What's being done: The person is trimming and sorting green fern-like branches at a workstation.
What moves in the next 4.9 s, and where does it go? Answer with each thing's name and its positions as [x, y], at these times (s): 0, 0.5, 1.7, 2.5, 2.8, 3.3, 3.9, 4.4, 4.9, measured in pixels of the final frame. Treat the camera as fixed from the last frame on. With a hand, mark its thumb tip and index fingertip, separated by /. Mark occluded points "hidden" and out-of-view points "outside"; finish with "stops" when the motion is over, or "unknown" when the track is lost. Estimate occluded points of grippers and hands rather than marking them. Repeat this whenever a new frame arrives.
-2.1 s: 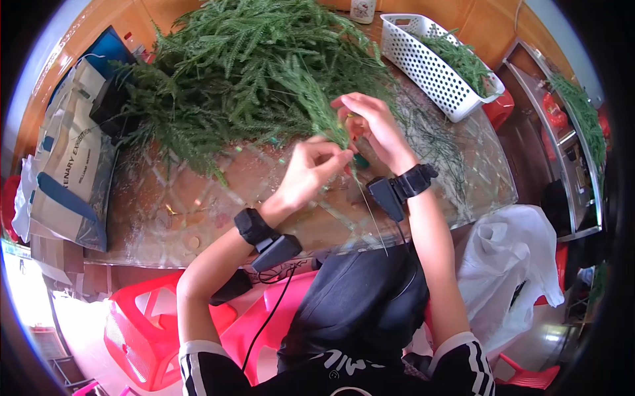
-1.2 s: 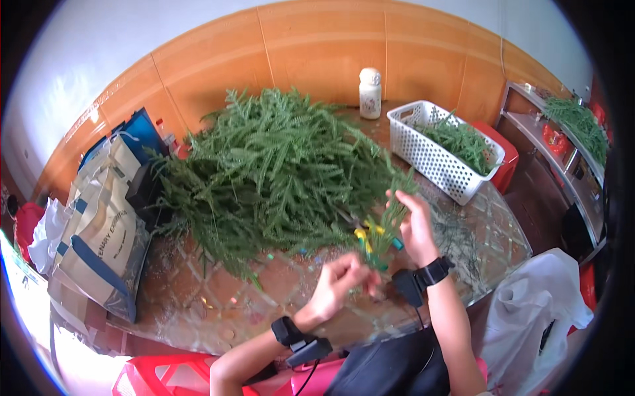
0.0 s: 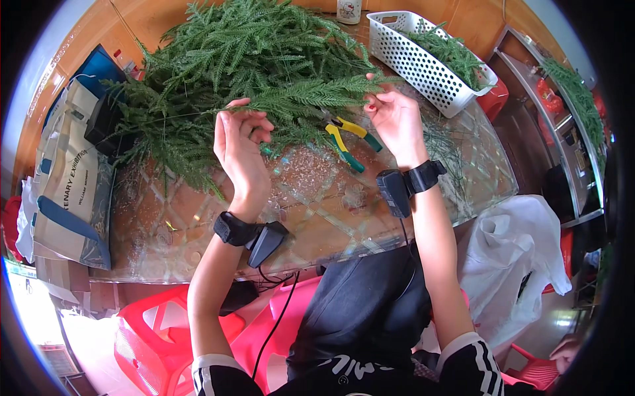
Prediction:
green fern-like sprig with thin stem: [303, 96] [301, 102] [321, 148] [316, 127] [316, 120] [309, 125] [312, 140] [310, 143] [297, 137]
left hand: [223, 112]/[245, 99] [223, 109]/[239, 109] [309, 127]/[313, 148] [311, 131]/[302, 116] [302, 127]/[294, 111] [281, 125]/[282, 116] [292, 141]/[299, 133] [297, 139]/[297, 133] [285, 127]/[283, 122]
right hand: [383, 91]/[375, 77] [379, 89]/[374, 80] [329, 127]/[325, 112] [323, 102]/[328, 96] [327, 102]/[328, 96] [322, 106]/[319, 95] [315, 121]/[319, 131] [315, 120]/[317, 127] [303, 127]/[304, 101]

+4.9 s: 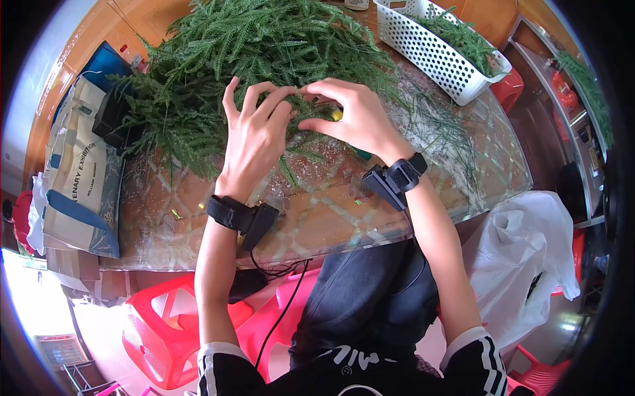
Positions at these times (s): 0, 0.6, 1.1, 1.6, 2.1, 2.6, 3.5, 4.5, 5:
green fern-like sprig with thin stem: [301, 124] [302, 121] [303, 120] [302, 132] [318, 138] [313, 134] [292, 120] [301, 117] [302, 134]
left hand: [289, 114]/[287, 109] [287, 115]/[284, 112] [287, 116]/[284, 113] [285, 115]/[285, 108] [299, 126]/[310, 107] [295, 134]/[306, 111] [286, 102]/[278, 126] [286, 108]/[284, 106] [288, 115]/[290, 101]
right hand: [307, 114]/[307, 86] [311, 114]/[311, 96] [316, 112]/[321, 101] [313, 122]/[309, 117] [320, 111]/[313, 120] [322, 122]/[317, 122] [312, 125]/[306, 119] [313, 104]/[311, 92] [315, 109]/[304, 112]

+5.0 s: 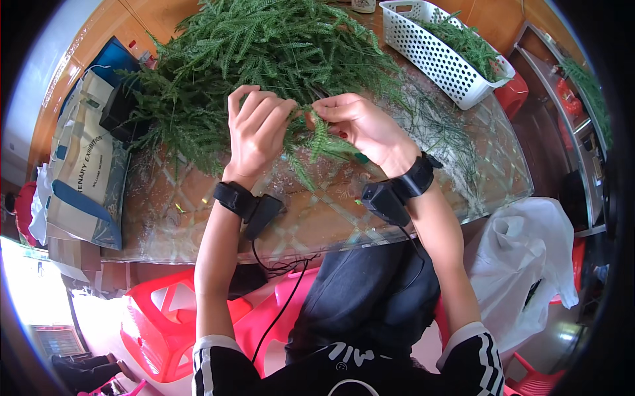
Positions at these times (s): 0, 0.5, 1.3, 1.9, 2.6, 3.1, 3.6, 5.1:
green fern-like sprig with thin stem: [304, 134] [314, 132] [299, 130] [296, 126] [306, 114] [313, 125] [309, 128] [311, 120]
left hand: [290, 115]/[293, 101] [295, 127]/[310, 109] [300, 121]/[286, 120] [292, 94]/[301, 108] [292, 105]/[288, 91] [300, 113]/[294, 110] [298, 116]/[295, 107] [295, 117]/[294, 110]
right hand: [317, 109]/[306, 112] [323, 122]/[314, 115] [308, 122]/[304, 112] [308, 114]/[301, 109] [319, 107]/[320, 102] [324, 114]/[322, 104] [324, 117]/[316, 113] [325, 106]/[325, 102]

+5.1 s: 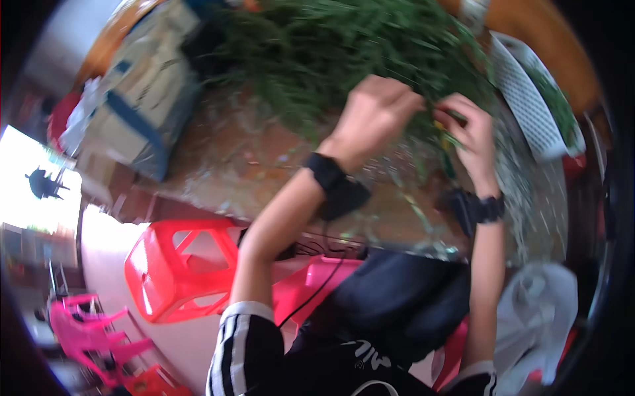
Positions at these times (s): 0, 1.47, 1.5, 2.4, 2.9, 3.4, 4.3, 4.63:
green fern-like sprig with thin stem: [427, 121] [424, 140] [426, 140] [439, 158] [436, 150] [421, 129] stops
left hand: [415, 112]/[417, 106] [416, 121]/[432, 113] [418, 123]/[434, 115] [424, 131]/[437, 123] [425, 128]/[432, 121] [423, 108]/[415, 116] [429, 105]/[425, 115] [428, 105]/[425, 119]
right hand: [442, 114]/[442, 110] [431, 134]/[429, 132] [434, 134]/[430, 131] [466, 138]/[450, 120] [450, 149]/[440, 130] [444, 129]/[439, 116] [445, 123]/[442, 114] [449, 120]/[446, 118]

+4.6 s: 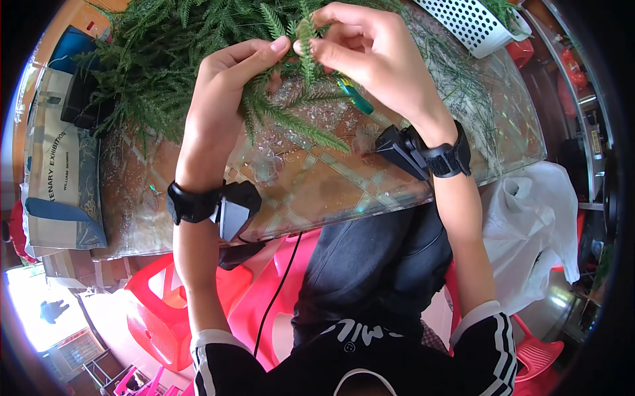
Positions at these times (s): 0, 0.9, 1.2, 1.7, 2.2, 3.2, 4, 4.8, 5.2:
green fern-like sprig with thin stem: [291, 74] [289, 78] [288, 76] [299, 70] [307, 67] [301, 85] [320, 74] [291, 72] [278, 65]
left hand: [280, 42]/[290, 60] [258, 38]/[269, 63] [259, 37]/[273, 66] [285, 45]/[291, 60] [292, 53]/[289, 58] [282, 91]/[282, 89] [292, 98]/[313, 74] [274, 79]/[280, 64] [244, 39]/[262, 56]
right hand: [319, 47]/[315, 45] [323, 60]/[334, 43] [313, 59]/[323, 41] [311, 64]/[325, 49] [320, 66]/[328, 57] [327, 72]/[318, 65] [344, 69]/[345, 51] [343, 39]/[331, 17] [367, 15]/[363, 16]

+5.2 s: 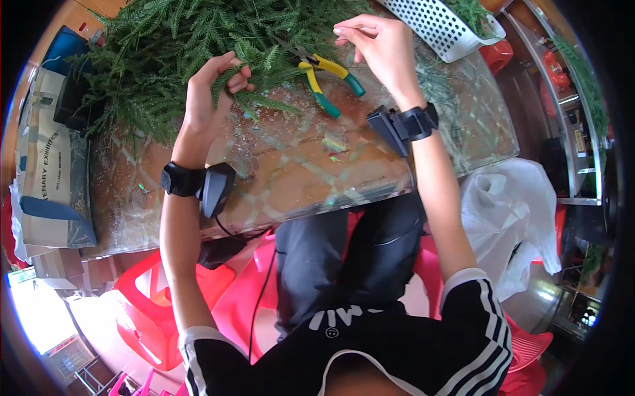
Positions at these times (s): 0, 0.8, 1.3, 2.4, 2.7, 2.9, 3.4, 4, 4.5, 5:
green fern-like sprig with thin stem: [256, 75] [246, 70] [243, 66] [242, 65] [240, 54] [261, 41] [286, 44] [276, 53] [279, 42] [292, 45]
left hand: [227, 52]/[242, 67] [204, 58]/[217, 69] [202, 59]/[209, 68] [201, 56]/[214, 62] [198, 37]/[216, 42] [217, 20]/[239, 30] [266, 37]/[284, 48] [249, 47]/[251, 60] [264, 48]/[276, 58] [262, 53]/[282, 57]
right hand: [338, 29]/[334, 29] [341, 36]/[345, 38] [344, 22]/[344, 34] [327, 37]/[325, 31] [317, 35]/[307, 27] [320, 31]/[305, 22] [328, 23]/[313, 27] [314, 46]/[313, 42] [302, 51]/[308, 37] [314, 50]/[315, 33]

